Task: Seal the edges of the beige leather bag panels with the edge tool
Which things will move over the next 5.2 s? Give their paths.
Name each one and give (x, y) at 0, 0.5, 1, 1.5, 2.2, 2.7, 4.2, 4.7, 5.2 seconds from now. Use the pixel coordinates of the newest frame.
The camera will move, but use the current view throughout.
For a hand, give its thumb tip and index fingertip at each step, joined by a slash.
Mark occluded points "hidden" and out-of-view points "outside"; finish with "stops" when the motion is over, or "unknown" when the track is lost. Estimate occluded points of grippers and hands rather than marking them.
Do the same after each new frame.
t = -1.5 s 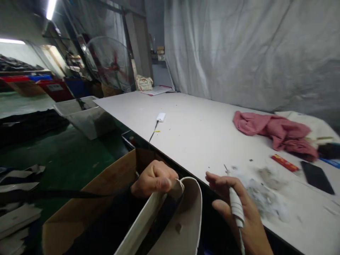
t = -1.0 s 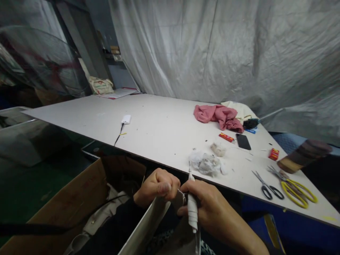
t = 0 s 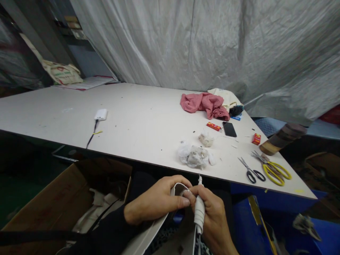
white wrapped edge tool: (199, 211) (225, 181) (222, 172) (216, 171) (216, 169) (211, 164) (222, 169) (210, 162) (208, 162)
beige leather bag panel: (170, 228) (184, 194) (189, 184) (187, 185) (185, 193) (187, 193) (183, 186) (184, 191) (185, 192)
left hand: (187, 205)/(193, 194) (188, 179)/(183, 184) (191, 168)/(188, 174) (189, 171)/(188, 174) (192, 176)/(190, 179) (193, 178)/(191, 182) (183, 167)/(181, 173) (186, 172)/(183, 177) (187, 171)/(184, 176)
right hand: (187, 194)/(185, 201) (215, 169)/(210, 161) (208, 162)/(206, 161) (205, 162)/(203, 160) (203, 166)/(199, 172) (201, 163)/(199, 174) (207, 160)/(204, 161) (199, 161)/(195, 170) (196, 162)/(193, 171)

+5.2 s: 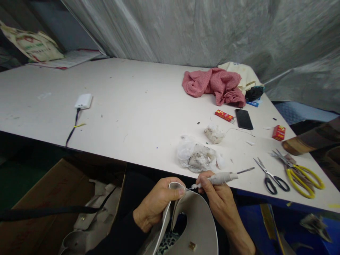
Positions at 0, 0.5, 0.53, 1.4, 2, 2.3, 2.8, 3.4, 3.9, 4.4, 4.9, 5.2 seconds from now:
white wrapped edge tool: (219, 178) (260, 223) (261, 224) outside (161, 229) (174, 226) (170, 238) outside (174, 250) (168, 247) (184, 233) (189, 225)
beige leather bag panel: (185, 223) (181, 233) (181, 234) (111, 249) (118, 240) (127, 239) (124, 249) outside outside outside outside (168, 244)
left hand: (188, 191)/(184, 192) (185, 197)/(180, 194) (185, 198)/(180, 195) (78, 209)/(80, 205) (89, 215)/(91, 212) (93, 230)/(95, 229) (89, 250)/(90, 242) outside (146, 254)/(160, 228) (152, 233)/(156, 230) (165, 232)/(170, 222) (174, 229)/(178, 216)
right hand: (202, 177)/(197, 188) (223, 198)/(216, 198) (224, 198)/(217, 195) (156, 252)/(153, 235) (160, 234)/(154, 229) (164, 228)/(171, 223) (160, 239)/(160, 223) outside (159, 234)/(167, 238) (151, 241)/(162, 233) (169, 222)/(177, 225) (176, 212)/(182, 218)

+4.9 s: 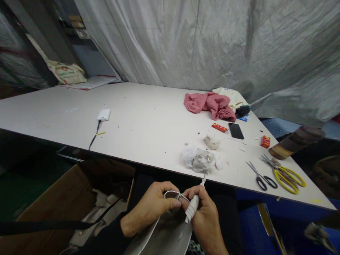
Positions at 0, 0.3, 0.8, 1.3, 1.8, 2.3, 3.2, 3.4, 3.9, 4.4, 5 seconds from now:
white wrapped edge tool: (193, 206) (196, 204) (233, 187) (232, 176) (226, 173) (227, 176) (222, 185) (232, 179) (229, 170) (233, 174) (214, 175)
beige leather bag panel: (167, 230) (180, 217) (166, 187) (188, 197) (187, 198) (186, 204) (190, 198) (189, 195) (188, 193) (181, 201) (182, 202)
left hand: (179, 205)/(181, 200) (185, 207)/(187, 198) (172, 167)/(168, 174) (196, 185)/(195, 190) (193, 186)/(194, 189) (195, 189)/(196, 191) (194, 188)/(193, 191) (193, 183)/(189, 188) (192, 181)/(188, 187) (190, 184)/(186, 187) (192, 185)/(188, 189)
right hand: (181, 199)/(188, 202) (185, 195)/(191, 200) (224, 177)/(215, 170) (217, 165)/(214, 165) (212, 163)/(211, 164) (213, 171)/(209, 178) (209, 178)/(204, 188) (218, 172)/(212, 177) (216, 162)/(213, 163) (216, 163)/(213, 165) (201, 173)/(199, 183)

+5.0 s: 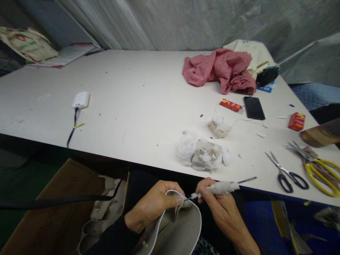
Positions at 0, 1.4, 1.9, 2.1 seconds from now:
white wrapped edge tool: (219, 188) (244, 241) outside outside
beige leather bag panel: (173, 227) (165, 251) (131, 226) (132, 200)
left hand: (186, 202)/(182, 203) (180, 205)/(173, 204) (83, 192)/(86, 186) (91, 201)/(92, 197)
right hand: (201, 185)/(198, 197) (216, 207)/(210, 205) (209, 239)/(208, 229) (181, 248)/(180, 235)

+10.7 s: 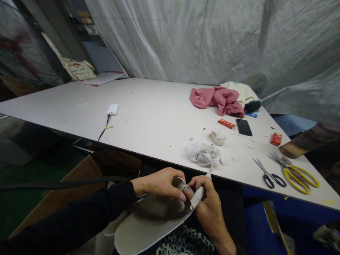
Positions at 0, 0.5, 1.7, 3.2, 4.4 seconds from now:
white wrapped edge tool: (198, 196) (213, 188) (227, 167) (216, 169) (237, 168)
beige leather bag panel: (151, 223) (170, 193) (187, 181) (187, 187) (172, 180)
left hand: (183, 202)/(183, 189) (185, 178)/(178, 179) (193, 172)/(190, 175) (194, 181)/(193, 183) (185, 162)/(180, 166)
right hand: (187, 189)/(194, 190) (203, 177)/(203, 171) (214, 158)/(213, 158) (203, 166)/(201, 178) (219, 157)/(216, 159)

